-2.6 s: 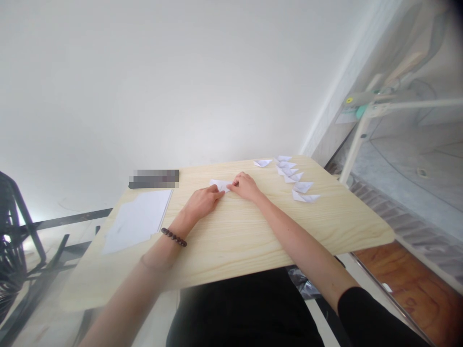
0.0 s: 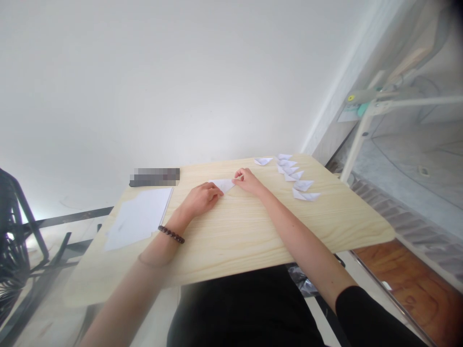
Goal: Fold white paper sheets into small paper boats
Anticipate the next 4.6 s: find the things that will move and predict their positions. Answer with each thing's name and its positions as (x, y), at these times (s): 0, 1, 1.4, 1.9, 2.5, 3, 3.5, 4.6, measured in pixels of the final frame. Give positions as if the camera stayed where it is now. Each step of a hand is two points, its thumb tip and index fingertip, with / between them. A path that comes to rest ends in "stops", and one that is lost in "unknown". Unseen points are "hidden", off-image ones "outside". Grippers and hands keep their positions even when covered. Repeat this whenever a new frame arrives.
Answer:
folded white paper: (223, 184) (222, 183) (217, 179) (216, 178) (215, 179) (216, 182) (216, 180) (217, 187)
left hand: (218, 196)/(224, 196) (216, 188)/(213, 180) (219, 189)/(219, 186) (218, 189)/(219, 189) (220, 191)/(221, 191) (220, 190)/(223, 192) (220, 194)/(222, 196) (218, 185)/(222, 194)
right hand: (235, 182)/(236, 178) (230, 184)/(229, 179) (224, 184)/(224, 183) (223, 187)/(225, 191) (226, 178)/(231, 193) (224, 186)/(230, 195) (224, 185)/(229, 194) (223, 190)/(227, 198)

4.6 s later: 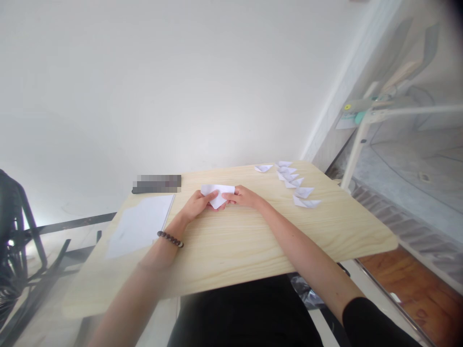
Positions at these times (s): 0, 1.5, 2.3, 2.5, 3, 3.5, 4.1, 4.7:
left hand: (219, 192)/(224, 201) (213, 193)/(213, 186) (215, 199)/(214, 192) stops
right hand: (224, 197)/(228, 205) (225, 196)/(226, 196) (226, 196)/(222, 187) (225, 196)/(222, 188) (225, 197)/(222, 188) (225, 196)/(222, 185) (225, 195)/(228, 188) (225, 195)/(227, 189)

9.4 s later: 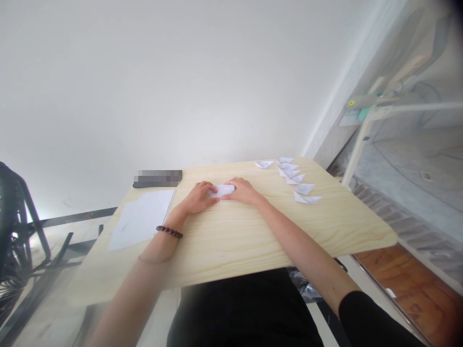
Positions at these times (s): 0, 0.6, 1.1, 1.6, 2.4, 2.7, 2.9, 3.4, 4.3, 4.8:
left hand: (218, 200)/(218, 193) (212, 193)/(217, 193) (209, 192)/(215, 191) (219, 199)/(219, 194) (218, 197)/(218, 192) (217, 196)/(218, 183) (217, 196)/(219, 188) (217, 191)/(217, 191) (217, 194)/(217, 192) (215, 191)/(216, 190)
right hand: (223, 199)/(224, 187) (232, 189)/(225, 186) (231, 189)/(225, 186) (225, 190)/(225, 186) stops

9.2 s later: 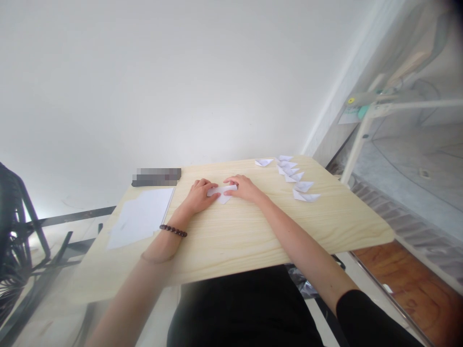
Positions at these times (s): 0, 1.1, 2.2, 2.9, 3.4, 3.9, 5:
folded white paper: (223, 192) (220, 190) (219, 188) (221, 183) (224, 181) (226, 181) (217, 190)
left hand: (219, 195)/(219, 186) (220, 190)/(216, 180) (219, 189)/(215, 178) (217, 186)/(213, 178) (219, 188)/(217, 177) (219, 189)/(219, 177) (219, 190)/(217, 186)
right hand: (226, 194)/(224, 184) (223, 189)/(222, 181) (223, 189)/(222, 181) (225, 184)/(226, 175) (229, 179)/(231, 171) (233, 176)/(234, 170) (223, 190)/(221, 180)

